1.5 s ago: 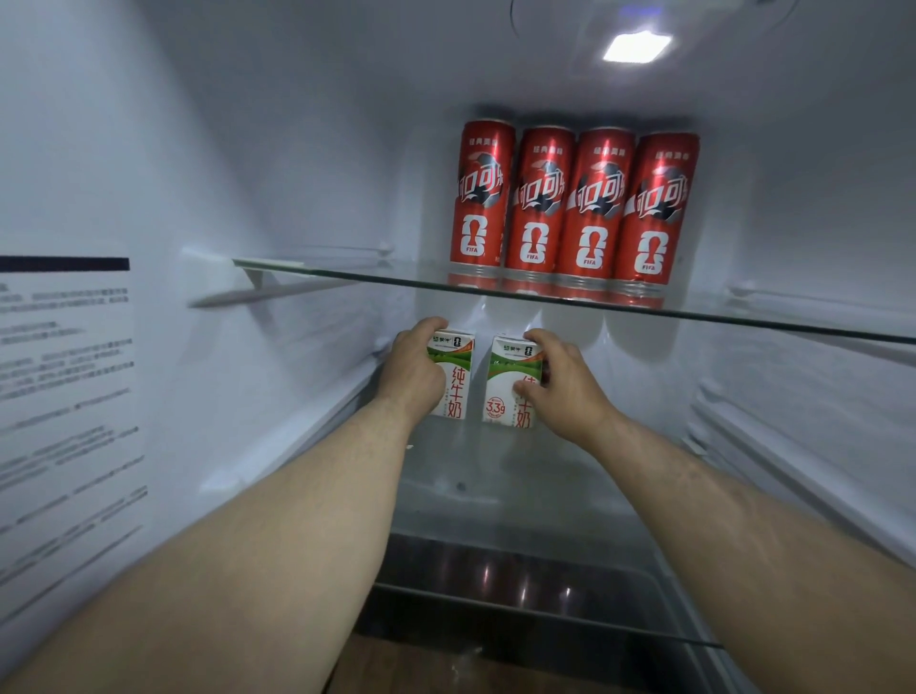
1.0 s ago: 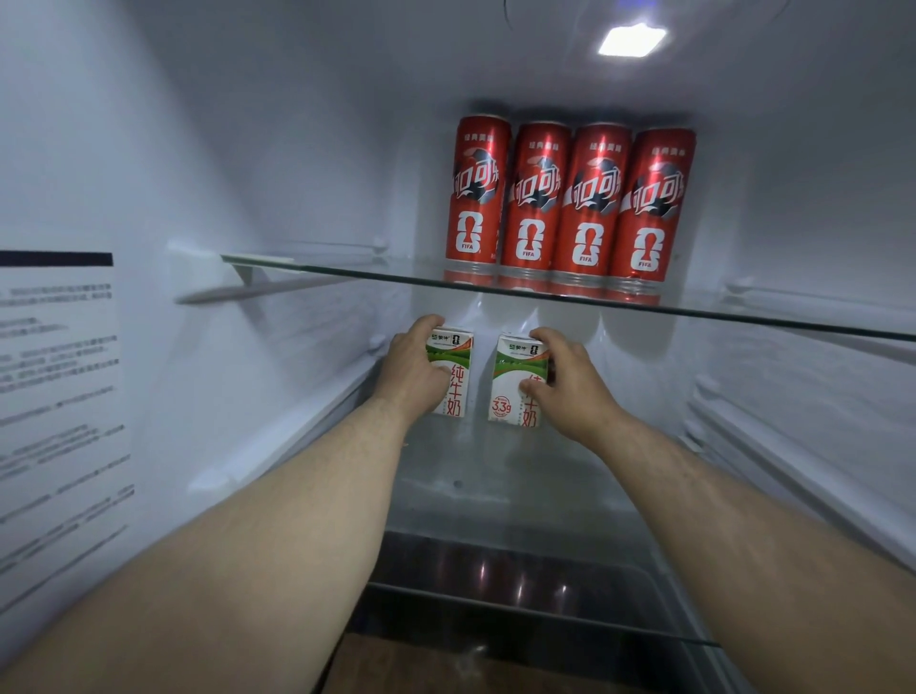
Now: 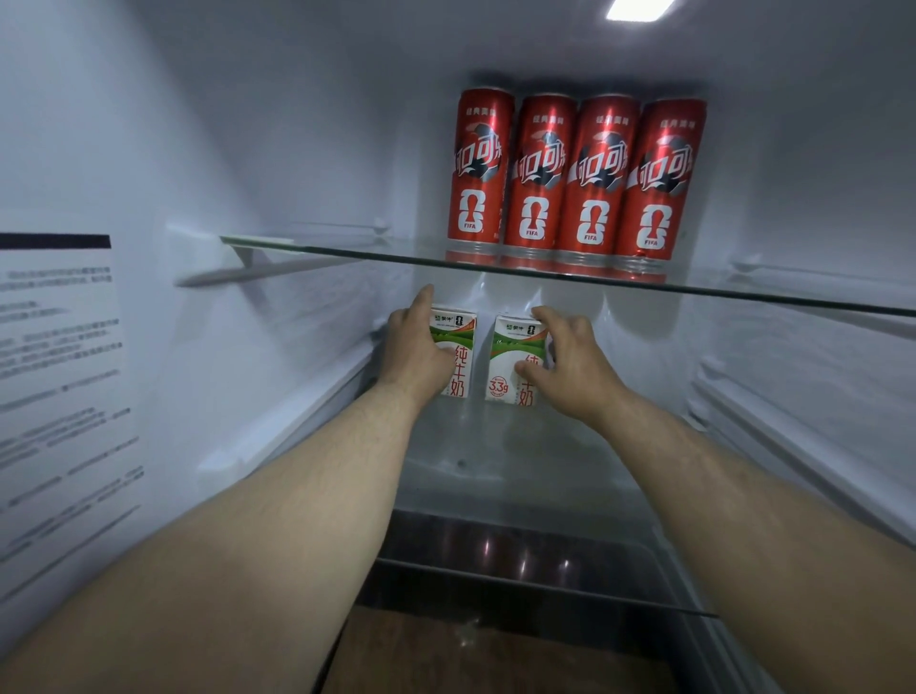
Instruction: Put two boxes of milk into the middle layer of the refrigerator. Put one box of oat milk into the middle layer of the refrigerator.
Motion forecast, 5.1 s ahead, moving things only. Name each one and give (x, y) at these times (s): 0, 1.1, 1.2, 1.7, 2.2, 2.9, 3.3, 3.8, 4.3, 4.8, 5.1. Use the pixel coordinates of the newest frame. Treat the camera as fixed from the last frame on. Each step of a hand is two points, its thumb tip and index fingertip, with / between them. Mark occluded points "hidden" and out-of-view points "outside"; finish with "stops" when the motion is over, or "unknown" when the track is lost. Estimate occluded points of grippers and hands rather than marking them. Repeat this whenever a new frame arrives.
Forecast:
left hand: (446, 354)/(427, 284) (482, 455)/(470, 395) (488, 477)/(480, 409) outside/(508, 605) unknown
right hand: (524, 359)/(535, 305) (605, 436)/(605, 382) (614, 458)/(616, 394) outside/(696, 660) unknown

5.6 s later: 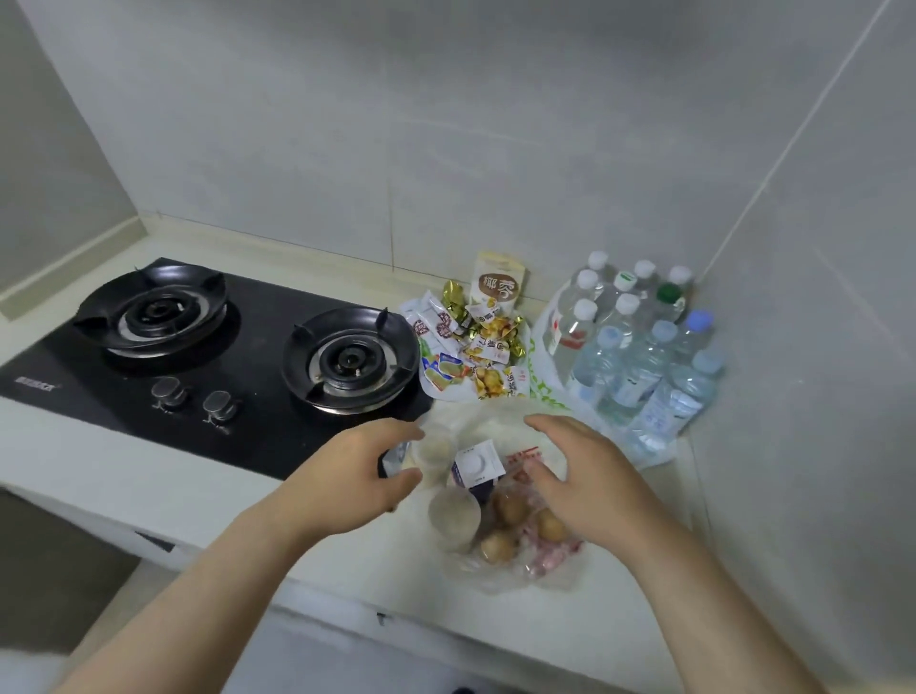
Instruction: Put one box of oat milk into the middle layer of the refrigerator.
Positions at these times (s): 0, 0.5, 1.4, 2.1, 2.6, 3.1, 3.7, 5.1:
blue and white oat milk carton with cap: (478, 471) (478, 472) (494, 426) (339, 487) outside hidden hidden hidden
left hand: (413, 473)/(426, 433) (407, 529)/(362, 470) (396, 557)/(357, 478) (320, 554)/(288, 492) outside unknown
right hand: (529, 461)/(522, 414) (494, 486)/(473, 437) (514, 446)/(498, 395) (391, 488)/(358, 432) outside unknown

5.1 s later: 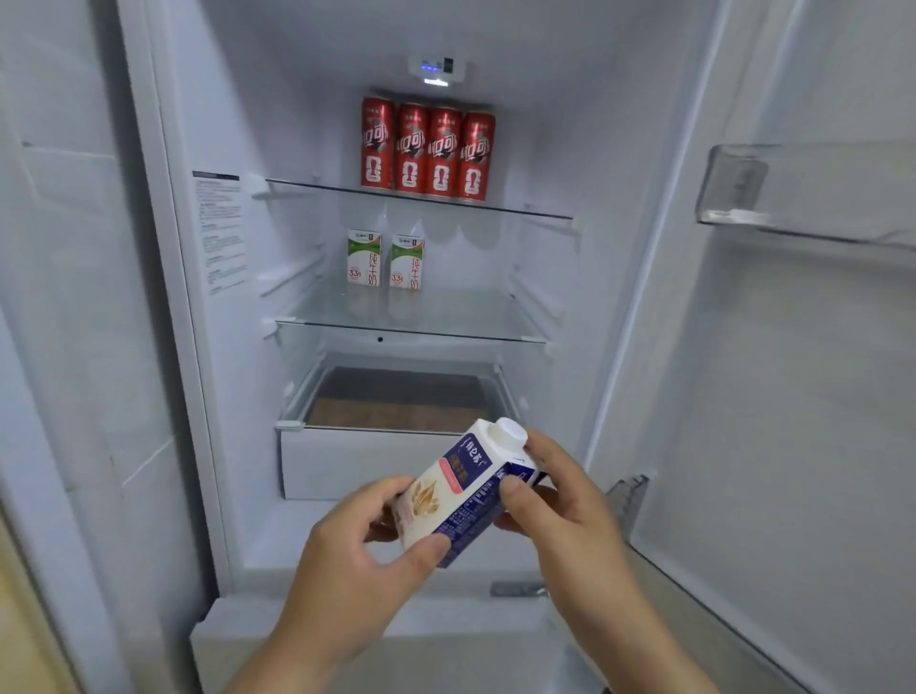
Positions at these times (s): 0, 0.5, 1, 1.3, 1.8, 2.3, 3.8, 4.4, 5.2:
blue and white oat milk carton with cap: (462, 491) (444, 344) (448, 284) (450, 262) (454, 265) (450, 264) stops
left hand: (454, 548)/(431, 495) (441, 383)/(418, 345) (418, 313)/(408, 290) (412, 314)/(395, 300) (417, 325)/(397, 305) (418, 324)/(400, 309) (418, 323)/(400, 305) (414, 315)/(398, 307) (435, 324)/(433, 324)
right hand: (499, 474)/(504, 429) (467, 327)/(482, 305) (468, 265)/(486, 243) (468, 244)/(474, 222) (464, 245)/(461, 227) (457, 250)/(456, 233) (439, 258)/(459, 226) (448, 269)/(452, 253) (492, 322)/(489, 298)

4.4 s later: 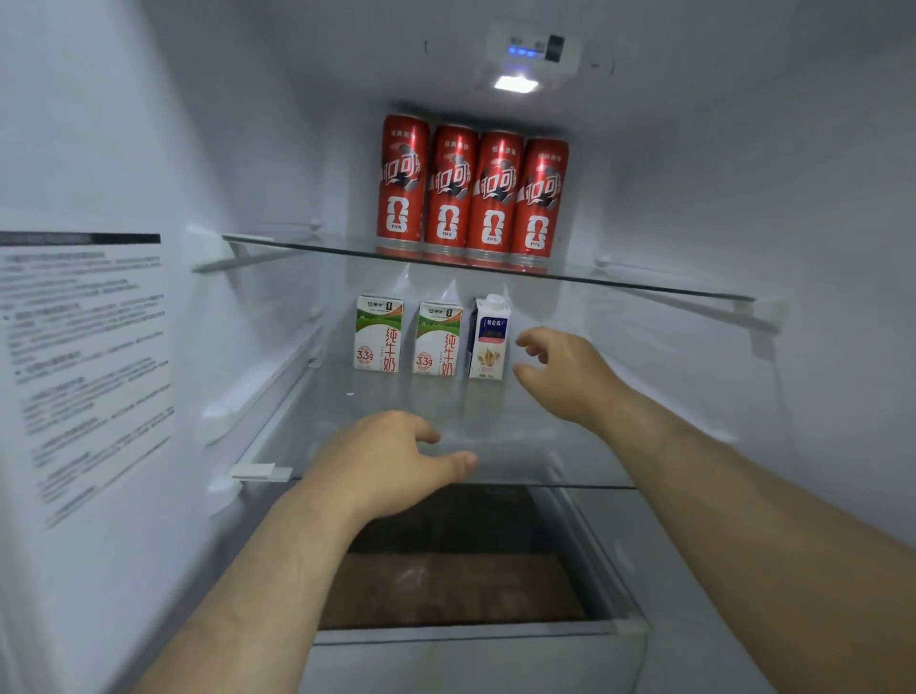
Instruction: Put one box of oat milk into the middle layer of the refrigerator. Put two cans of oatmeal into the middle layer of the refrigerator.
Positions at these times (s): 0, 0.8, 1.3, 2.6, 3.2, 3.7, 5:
left hand: (478, 456)/(441, 426) (544, 508)/(529, 494) outside unknown
right hand: (514, 363)/(515, 336) (665, 513)/(637, 449) outside unknown

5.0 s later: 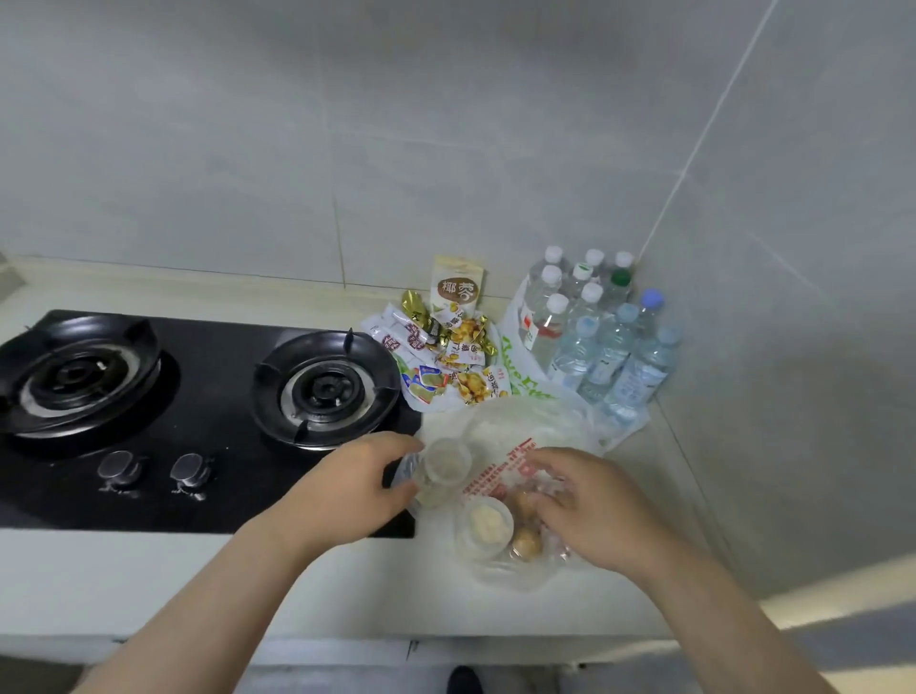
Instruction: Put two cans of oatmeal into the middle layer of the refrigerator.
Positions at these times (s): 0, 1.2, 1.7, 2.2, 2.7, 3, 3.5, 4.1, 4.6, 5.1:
clear plastic jar of oatmeal: (442, 469) (432, 461) (335, 448) (61, 545) outside hidden hidden hidden hidden hidden
clear plastic jar of oatmeal: (485, 527) (486, 522) (431, 434) (215, 451) outside outside hidden hidden hidden hidden
left hand: (415, 483)/(429, 449) (458, 472)/(439, 435) (355, 454)/(324, 410) outside unknown
right hand: (531, 500)/(518, 459) (495, 535)/(470, 482) (442, 446)/(425, 401) (204, 467)/(181, 397) outside unknown

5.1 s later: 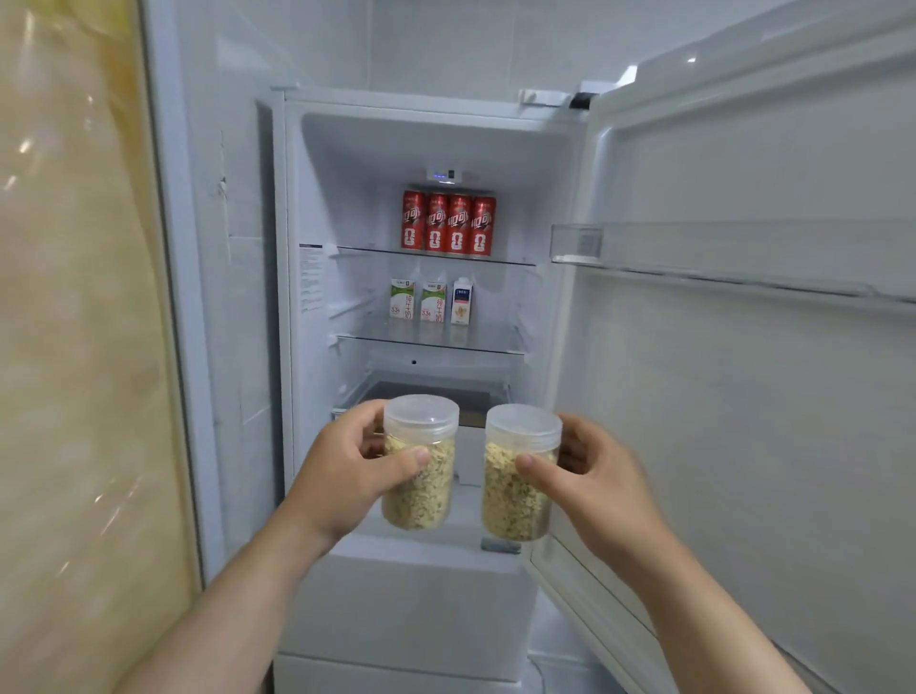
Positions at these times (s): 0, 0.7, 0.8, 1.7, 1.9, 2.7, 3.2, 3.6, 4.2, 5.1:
clear plastic jar of oatmeal: (419, 462) (389, 377) (386, 358) (416, 301) (420, 301) (440, 297) (451, 301) (449, 306) (449, 306) (459, 309)
clear plastic jar of oatmeal: (520, 472) (460, 390) (449, 375) (450, 304) (457, 306) (479, 308) (486, 307) (486, 307) (486, 306) (473, 294)
left hand: (424, 459)/(426, 413) (393, 369)/(392, 348) (387, 352)/(390, 333) (418, 291)/(418, 281) (423, 291)/(423, 283) (444, 287)/(443, 282) (456, 292)/(455, 286) (455, 299)/(453, 290) (454, 299)/(453, 289) (463, 309)/(462, 292)
right hand: (518, 463)/(526, 425) (458, 386)/(468, 363) (450, 371)/(459, 350) (451, 296)/(462, 288) (461, 295)/(478, 278) (485, 300)/(491, 288) (492, 299)/(499, 288) (487, 309)/(499, 287) (486, 309)/(502, 285) (499, 296)/(502, 284)

